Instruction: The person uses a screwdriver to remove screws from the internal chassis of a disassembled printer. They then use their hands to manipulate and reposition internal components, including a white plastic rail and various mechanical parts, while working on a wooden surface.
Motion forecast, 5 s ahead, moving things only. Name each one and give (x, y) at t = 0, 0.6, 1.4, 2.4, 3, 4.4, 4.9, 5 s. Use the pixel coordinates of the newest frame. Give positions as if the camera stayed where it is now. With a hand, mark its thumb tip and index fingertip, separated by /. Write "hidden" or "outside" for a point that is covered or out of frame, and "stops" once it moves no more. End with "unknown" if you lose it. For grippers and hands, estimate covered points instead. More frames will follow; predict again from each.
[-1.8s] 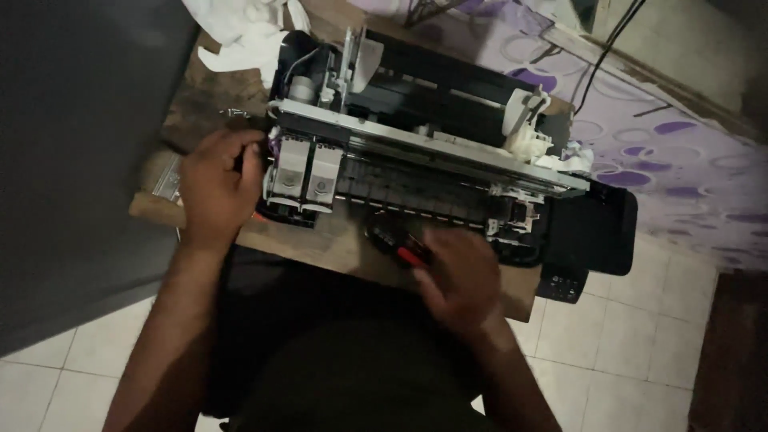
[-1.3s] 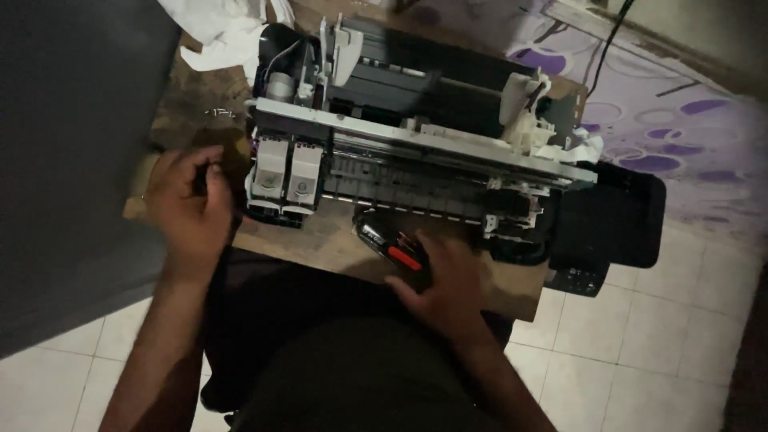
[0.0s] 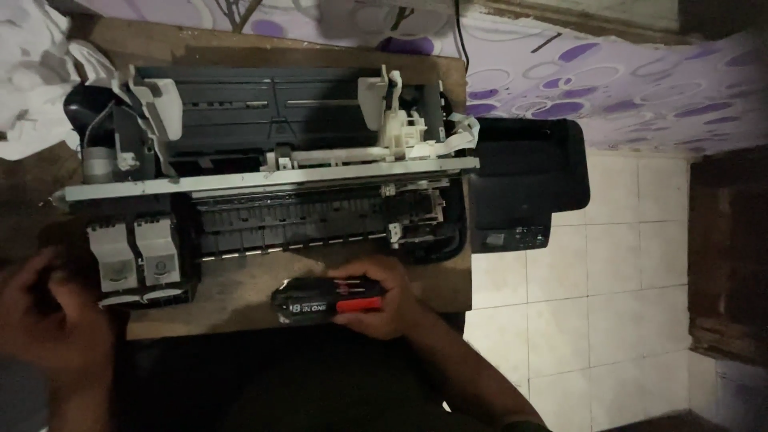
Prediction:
black and red electric screwdriver: (328, 299) (539, 265) (509, 267) (534, 254) (524, 256) hidden (468, 190) (488, 205)
disassembled printer chassis: (274, 182) (274, 182) (274, 182) (357, 190) (350, 187) (325, 185) stops
left hand: (50, 275)/(46, 251) (116, 369)/(138, 329) (130, 293)/(90, 259) (174, 314)/(163, 275) (145, 293)/(140, 269) (93, 211)/(13, 170) (92, 169)/(63, 141) (106, 155)/(85, 129)
right hand: (336, 322)/(332, 275) (569, 266)/(537, 244) (493, 246)/(493, 225) (517, 241)/(520, 219) (509, 244)/(508, 224) unknown

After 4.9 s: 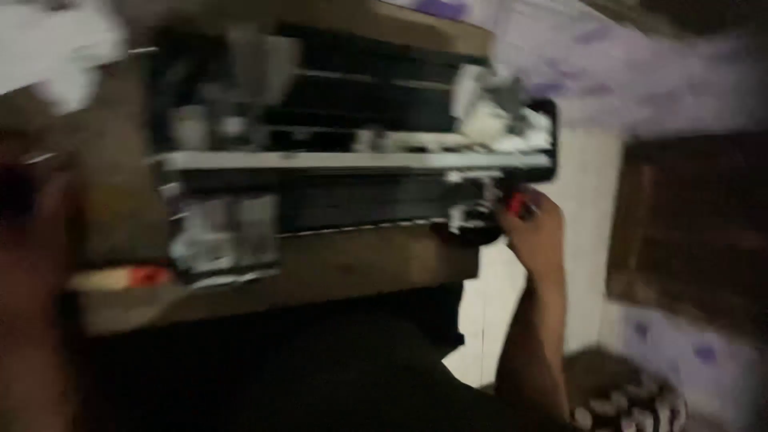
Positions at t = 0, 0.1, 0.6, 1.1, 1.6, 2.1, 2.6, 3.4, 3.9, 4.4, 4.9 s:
black and red electric screwdriver: (520, 205) (534, 223) (532, 239) (549, 231) (548, 232) (548, 230) (546, 244) (561, 327) (486, 342) (489, 356) (489, 373)
left hand: (155, 123)/(126, 86) (169, 110)/(150, 77) (115, 143)/(116, 135) (116, 163)/(109, 136) (143, 160)/(135, 138) (142, 157)/(144, 141) (150, 150)/(139, 146) (134, 168)/(133, 149) (132, 170)/(153, 152) (133, 158)/(154, 151) (95, 155)/(103, 161)
right hand: (502, 210)/(513, 208) (510, 224)/(523, 225) (514, 242)/(526, 245) (521, 230)/(541, 238) (523, 232)/(539, 235) (522, 230)/(537, 234) (523, 238)/(534, 237) (587, 333)/(553, 286) (495, 348)/(463, 326) (487, 368)/(460, 343) (487, 383)/(458, 354)

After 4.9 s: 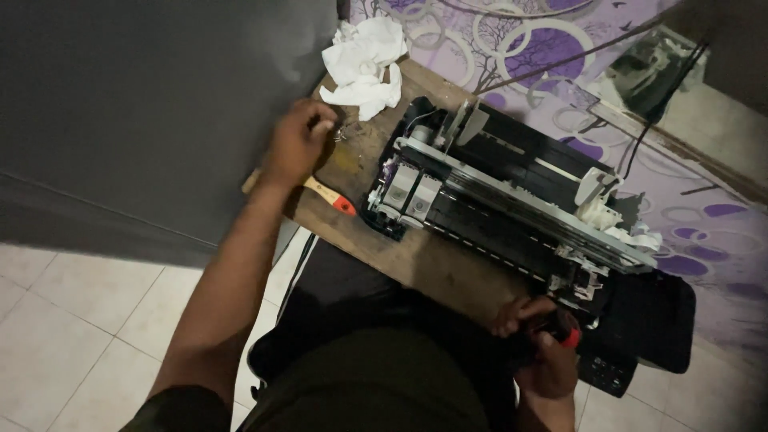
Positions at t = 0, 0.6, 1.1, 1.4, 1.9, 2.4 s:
black and red electric screwdriver: (546, 335) (526, 323) (525, 331) (524, 326) (520, 319) (529, 326)
left hand: (330, 123)/(333, 126) (329, 143)/(343, 138) (325, 132)/(335, 130) (330, 125)/(332, 117) (340, 140)/(349, 137) (344, 129)/(343, 131)
right hand: (543, 337)/(520, 318) (520, 326)/(505, 312) (518, 332)/(504, 318) (516, 326)/(504, 313) (510, 319)/(498, 307) (519, 326)/(505, 314)

